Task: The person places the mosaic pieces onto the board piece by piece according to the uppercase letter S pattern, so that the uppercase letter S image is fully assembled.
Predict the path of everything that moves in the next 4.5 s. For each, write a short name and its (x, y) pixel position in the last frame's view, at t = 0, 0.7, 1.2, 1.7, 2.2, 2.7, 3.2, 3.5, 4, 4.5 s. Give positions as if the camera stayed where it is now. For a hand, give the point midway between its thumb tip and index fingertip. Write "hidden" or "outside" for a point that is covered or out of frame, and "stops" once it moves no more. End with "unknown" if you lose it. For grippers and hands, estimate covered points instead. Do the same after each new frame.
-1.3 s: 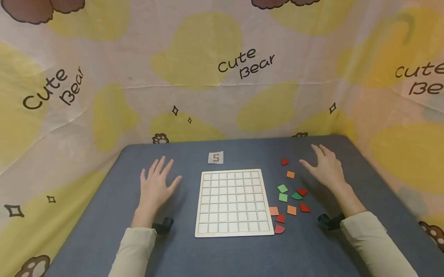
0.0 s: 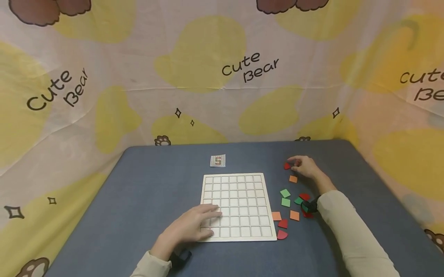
red quarter-circle tile: (287, 166) (288, 167) (288, 168) (287, 169) (282, 170) (276, 174) (267, 177) (264, 178) (256, 180) (249, 182)
left hand: (214, 224) (215, 228) (215, 231) (215, 231) (215, 231) (218, 230) stops
right hand: (288, 165) (287, 168) (287, 171) (286, 171) (281, 172) (275, 175) (266, 179) (261, 181) (254, 183) (247, 184)

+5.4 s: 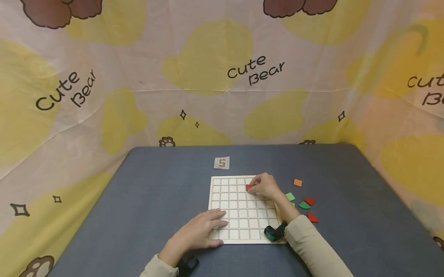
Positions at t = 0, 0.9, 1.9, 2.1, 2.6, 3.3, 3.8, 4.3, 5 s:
orange square tile: (298, 182) (298, 182) hidden hidden hidden (298, 183) (298, 182) (297, 182) (287, 180)
right hand: (247, 190) (251, 188) (276, 181) (281, 181) (292, 181) (298, 184) (298, 185) (298, 184) (287, 183)

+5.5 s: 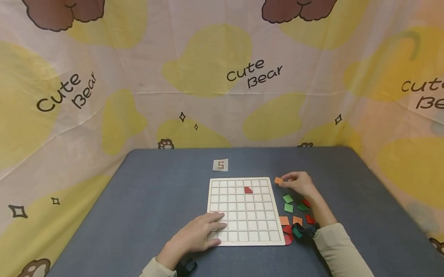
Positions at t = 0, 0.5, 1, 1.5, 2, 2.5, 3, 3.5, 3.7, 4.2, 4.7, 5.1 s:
orange square tile: (279, 181) (270, 182) (260, 182) (252, 185) (246, 186) (242, 188) stops
right hand: (278, 183) (270, 184) (259, 184) (251, 186) (245, 187) (240, 189) (239, 190) (239, 191) (240, 190) (250, 189) (266, 190) (280, 192)

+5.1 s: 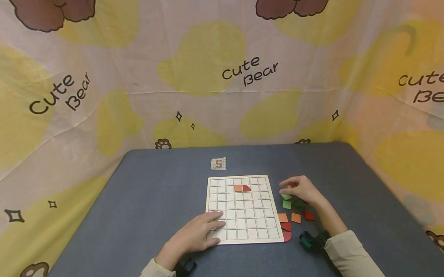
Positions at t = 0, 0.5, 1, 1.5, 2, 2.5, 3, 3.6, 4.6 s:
red quarter-circle tile: (306, 201) (306, 201) (305, 199) (306, 198) (298, 194) (284, 190) (271, 189) (256, 186) (238, 187)
right hand: (278, 190) (296, 196) (305, 200) (306, 201) (298, 197) (283, 193) (270, 190) (256, 188) (237, 188)

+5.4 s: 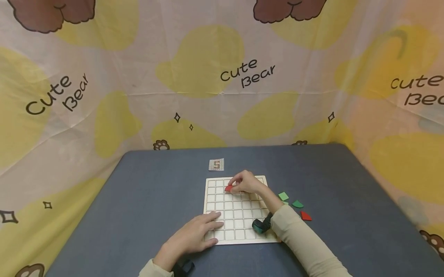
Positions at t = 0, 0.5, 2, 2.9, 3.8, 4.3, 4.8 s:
right hand: (227, 189) (226, 190) (236, 191) (270, 188) (282, 195) stops

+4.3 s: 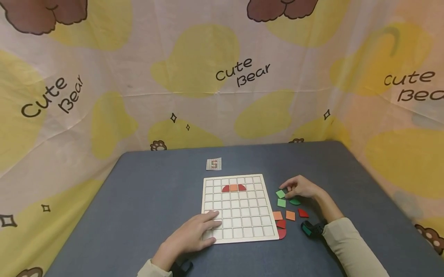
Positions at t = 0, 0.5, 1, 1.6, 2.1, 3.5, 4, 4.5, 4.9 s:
light green square tile: (281, 194) (280, 193) (275, 189) (264, 186) (256, 187) (230, 191) (227, 195) stops
right hand: (281, 194) (281, 195) (275, 191) (265, 188) (256, 189) (230, 192) (227, 196) stops

